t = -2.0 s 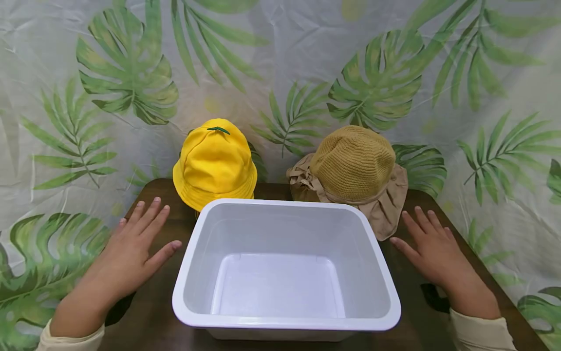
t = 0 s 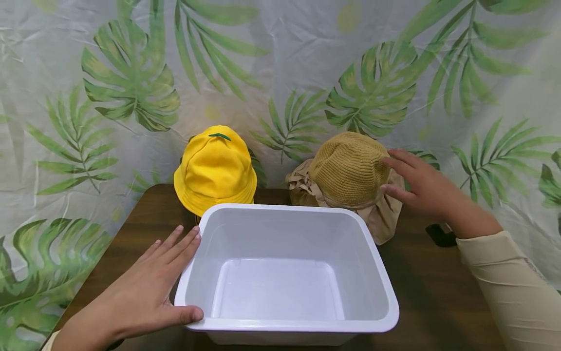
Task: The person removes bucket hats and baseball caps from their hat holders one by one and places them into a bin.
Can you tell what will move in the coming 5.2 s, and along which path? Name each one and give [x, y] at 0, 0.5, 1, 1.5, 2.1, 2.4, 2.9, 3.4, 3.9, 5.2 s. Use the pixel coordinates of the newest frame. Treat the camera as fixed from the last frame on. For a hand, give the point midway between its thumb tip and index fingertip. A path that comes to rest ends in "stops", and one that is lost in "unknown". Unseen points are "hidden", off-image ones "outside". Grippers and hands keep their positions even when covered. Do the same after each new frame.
right hand: [384, 176] [378, 159] [369, 146] [364, 146] [361, 148] [360, 147] [362, 145] [359, 148] [359, 148] [362, 141]

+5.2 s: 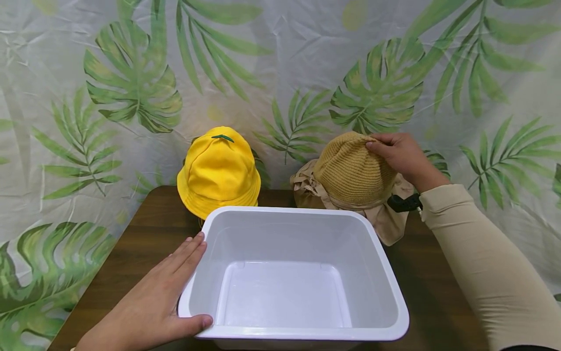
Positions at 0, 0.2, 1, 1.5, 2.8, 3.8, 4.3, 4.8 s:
straw bucket hat with beige brim and bow: [354, 181] [355, 180] [358, 174] [358, 167] [351, 162] [352, 153] [351, 147] [348, 148]
right hand: [368, 141] [368, 138] [370, 128] [372, 122] [362, 117] [363, 95] [363, 89] [354, 90]

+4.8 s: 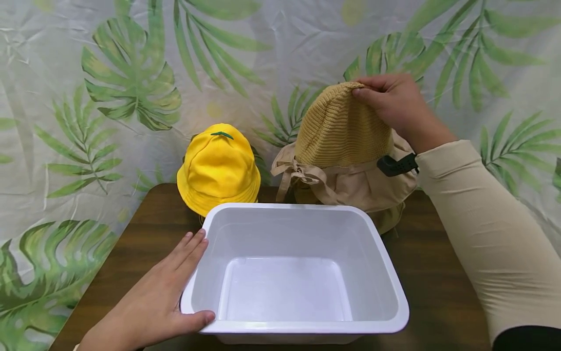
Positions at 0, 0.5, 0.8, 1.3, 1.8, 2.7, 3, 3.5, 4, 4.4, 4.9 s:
straw bucket hat with beige brim and bow: [345, 146] [344, 142] [342, 146] [335, 143] [323, 143] [318, 168] [313, 190] [301, 221] [298, 239] [293, 238] [292, 234]
right hand: [352, 88] [353, 82] [348, 88] [339, 85] [330, 80] [318, 99] [312, 115] [305, 151] [302, 192] [292, 224] [290, 247]

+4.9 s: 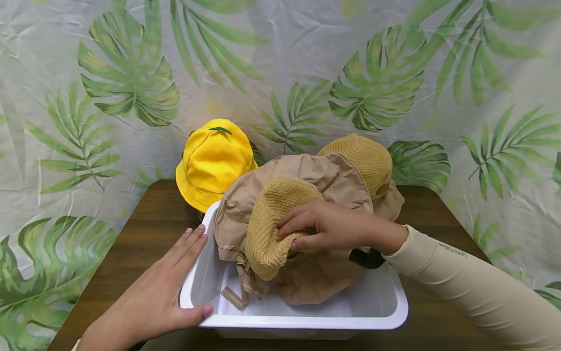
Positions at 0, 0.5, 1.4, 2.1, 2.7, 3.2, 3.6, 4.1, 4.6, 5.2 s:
straw bucket hat with beige brim and bow: [289, 230] [290, 230] [293, 231] [292, 235] [290, 245] [285, 249] [283, 250] [281, 251] [278, 255] [281, 256]
right hand: [288, 243] [299, 237] [309, 177] [292, 216] [292, 240] [290, 261] [289, 266] [288, 267] [286, 269] [268, 207]

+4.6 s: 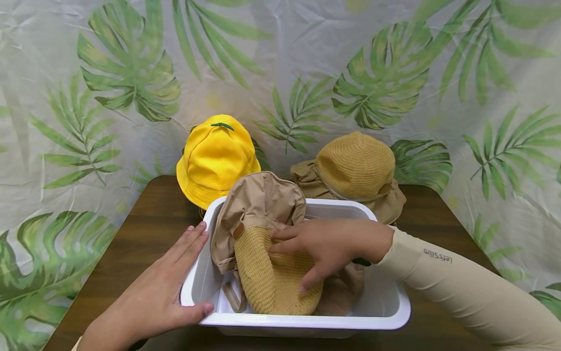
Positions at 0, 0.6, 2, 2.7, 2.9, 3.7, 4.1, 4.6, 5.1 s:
straw bucket hat with beige brim and bow: [280, 253] [282, 255] [279, 267] [280, 276] [279, 275] stops
right hand: [287, 267] [270, 205] [268, 255] [266, 270] [265, 265] [288, 193] [332, 152] [360, 142] [363, 141]

